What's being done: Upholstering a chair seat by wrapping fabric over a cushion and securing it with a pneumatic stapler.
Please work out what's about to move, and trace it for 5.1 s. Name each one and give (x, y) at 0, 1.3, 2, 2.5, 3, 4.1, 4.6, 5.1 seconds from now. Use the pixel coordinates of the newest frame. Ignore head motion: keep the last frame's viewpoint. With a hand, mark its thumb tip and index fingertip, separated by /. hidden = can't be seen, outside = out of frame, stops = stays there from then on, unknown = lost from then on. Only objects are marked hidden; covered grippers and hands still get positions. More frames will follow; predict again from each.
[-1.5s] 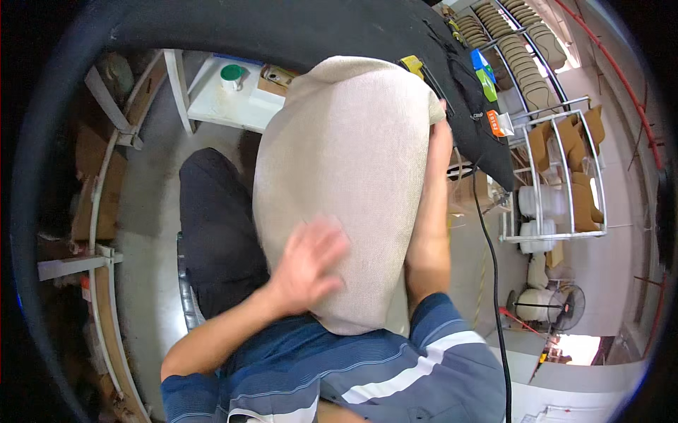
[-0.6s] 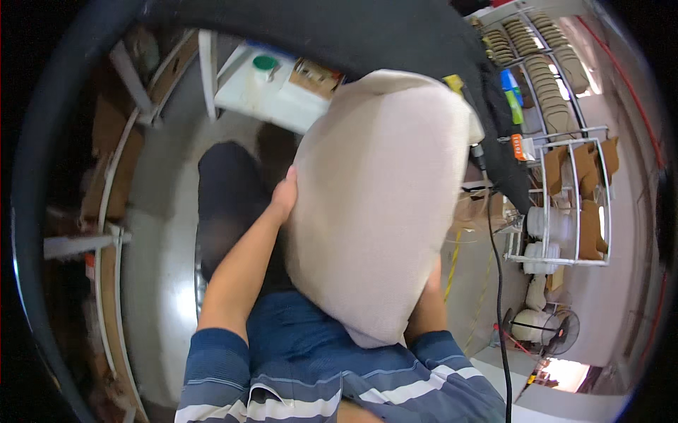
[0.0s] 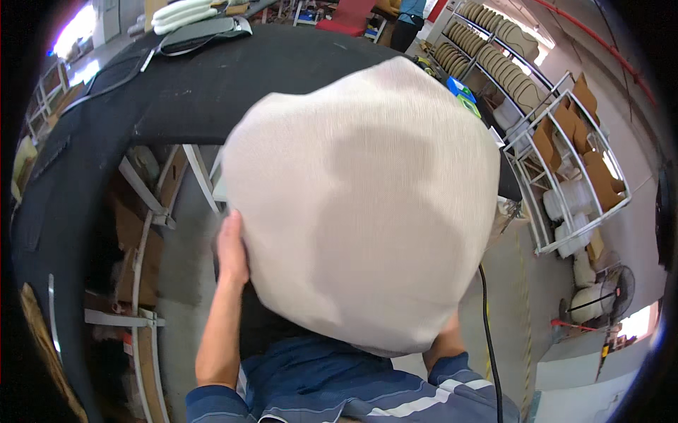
beige fabric-covered seat cushion: (360, 206) (291, 208) (289, 213) (292, 212) (283, 214) (298, 212) (292, 211) (369, 225)
left hand: (232, 213)/(247, 211) (274, 290)/(294, 291) (247, 197)/(225, 172) (348, 212)/(346, 175) (371, 210)/(371, 178) (215, 224)/(200, 199) (219, 225)/(201, 200) (264, 224)/(253, 206)
right hand: (424, 228)/(405, 213) (391, 191)/(393, 183) (387, 197)/(376, 196) (389, 200)/(378, 198) (387, 204)/(377, 200) (395, 177)/(380, 177) (389, 180)/(371, 180) (469, 144)/(445, 140)

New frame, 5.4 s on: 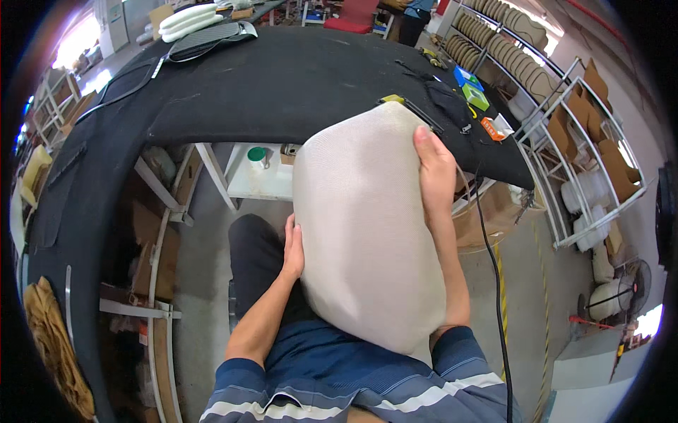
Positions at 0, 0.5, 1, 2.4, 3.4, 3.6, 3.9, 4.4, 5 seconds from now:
beige fabric-covered seat cushion: (366, 227) (355, 216) (357, 211) (346, 212) (262, 207) (265, 208) (272, 201) (275, 200) (276, 194)
left hand: (298, 225)/(297, 214) (308, 162)/(309, 153) (337, 106)/(340, 127) (307, 176)/(298, 168) (274, 123)/(291, 125) (279, 163)/(272, 121) (276, 180)/(268, 121) (261, 175)/(251, 123) (263, 178)/(267, 120)
right hand: (421, 127)/(401, 132) (372, 114)/(360, 126) (374, 109)/(363, 119) (352, 98)/(344, 110) (295, 112)/(292, 125) (290, 112)/(290, 123) (290, 117)/(283, 117) (265, 103)/(257, 100) (270, 113)/(280, 122)

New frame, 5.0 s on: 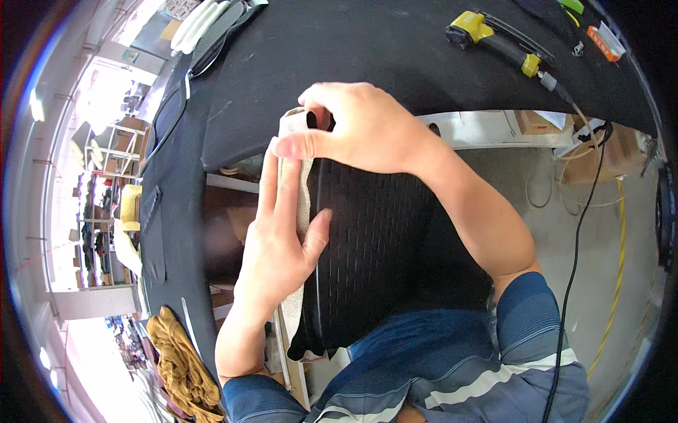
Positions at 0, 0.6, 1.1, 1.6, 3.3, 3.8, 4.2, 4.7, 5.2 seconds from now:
beige fabric-covered seat cushion: (337, 238) (344, 231) (344, 232) (349, 234) (348, 241) (352, 238) (369, 228) (385, 256) (401, 224)
yellow and black pneumatic stapler: (500, 42) (500, 42) (500, 42) (510, 46) (386, 133) (444, 75) (454, 51) (454, 67) (454, 67)
left hand: (320, 214)/(291, 145) (309, 191)/(282, 131) (314, 138)/(344, 97) (316, 133)/(350, 100) (315, 125)/(350, 100) (322, 124)/(354, 95) (334, 139)/(360, 132) (322, 190)/(317, 128) (353, 130)/(365, 113)
right hand: (285, 140)/(319, 123) (313, 126)/(317, 111) (323, 119)/(330, 115) (451, 39)/(459, 33) (408, 155)/(394, 123) (453, 96)/(445, 65) (451, 76)/(448, 54) (397, 222)/(384, 185) (417, 277)/(423, 229)

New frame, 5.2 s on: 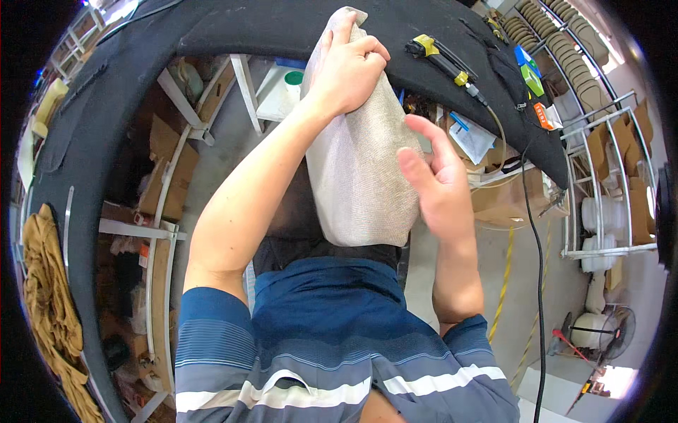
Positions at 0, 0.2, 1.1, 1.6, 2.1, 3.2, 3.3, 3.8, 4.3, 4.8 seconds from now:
beige fabric-covered seat cushion: (360, 143) (362, 140) (383, 162) (379, 162) (329, 150) (322, 142) (316, 143) (310, 141) (313, 141) (306, 139)
left hand: (372, 54)/(379, 52) (355, 55)/(359, 38) (327, 148)/(335, 137) (340, 155)/(339, 145) (316, 142)/(343, 140) (257, 225)/(246, 174) (255, 220)/(243, 171) (262, 221)/(251, 170) (264, 222)/(252, 172) (245, 193)/(254, 153)
right hand: (402, 151)/(401, 131) (417, 158)/(413, 144) (455, 213)/(443, 198) (429, 224)/(422, 205) (320, 231)/(321, 214) (271, 213)/(272, 196) (285, 210)/(284, 194) (300, 200)/(285, 175) (288, 201)/(269, 190) (280, 223)/(274, 215)

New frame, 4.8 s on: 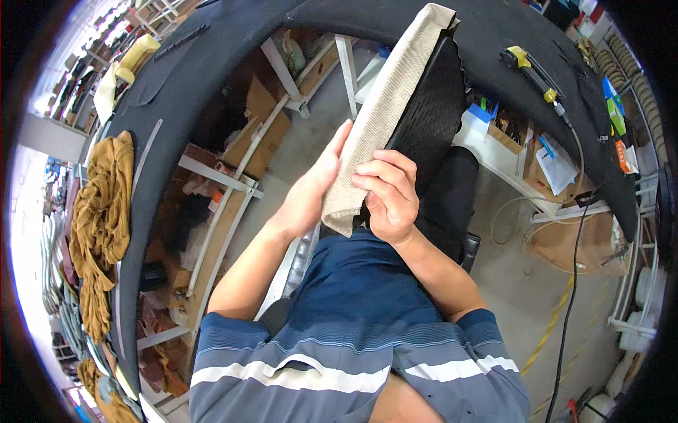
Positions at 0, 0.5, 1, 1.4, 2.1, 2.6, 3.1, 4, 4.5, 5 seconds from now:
beige fabric-covered seat cushion: (400, 116) (401, 116) (404, 119) (396, 123) (397, 122) (401, 119) (400, 122) (404, 122) (408, 120) (458, 138)
yellow and black pneumatic stapler: (534, 74) (534, 74) (534, 74) (530, 73) (524, 90) (436, 191) (420, 204) (503, 127) (538, 85) (539, 79)
left hand: (336, 149)/(350, 121) (353, 113)/(376, 113) (335, 181)/(332, 133) (345, 184)/(344, 135) (351, 185)/(349, 135) (351, 186)/(351, 133) (349, 193)/(352, 135) (346, 199)/(347, 127) (364, 209)/(361, 132) (429, 244)/(433, 144)
right hand: (361, 187)/(357, 177) (354, 193)/(350, 181) (361, 183)/(361, 176) (531, 84)/(540, 72) (527, 111)/(528, 91) (442, 221)/(438, 194) (426, 237)/(426, 193) (491, 151)/(498, 128) (527, 88)/(535, 76) (510, 134)/(479, 129)

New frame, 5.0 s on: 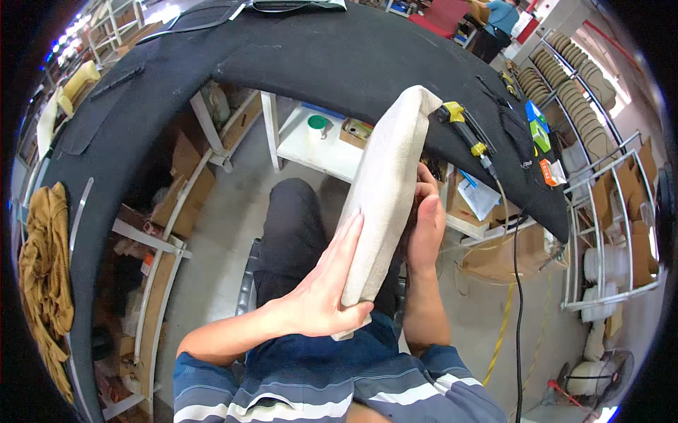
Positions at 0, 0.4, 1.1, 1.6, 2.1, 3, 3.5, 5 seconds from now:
beige fabric-covered seat cushion: (383, 206) (386, 216) (395, 233) (374, 194) (367, 183) (373, 172) (378, 183) hidden
yellow and black pneumatic stapler: (466, 128) (466, 128) (466, 128) (466, 128) (466, 128) (466, 128) (464, 129) (446, 145)
left hand: (365, 307)/(359, 216) (388, 305)/(385, 230) (397, 174)/(399, 154) (401, 111)/(419, 113) (391, 105)/(399, 111) (365, 137)/(370, 99) (382, 141)/(387, 104) unknown
right hand: (435, 196)/(403, 190) (453, 193)/(428, 181) (453, 208)/(443, 180) (403, 177)/(386, 179) (367, 171)/(363, 189) (365, 171)/(371, 170) (451, 130)/(459, 118) (437, 164)/(438, 141)

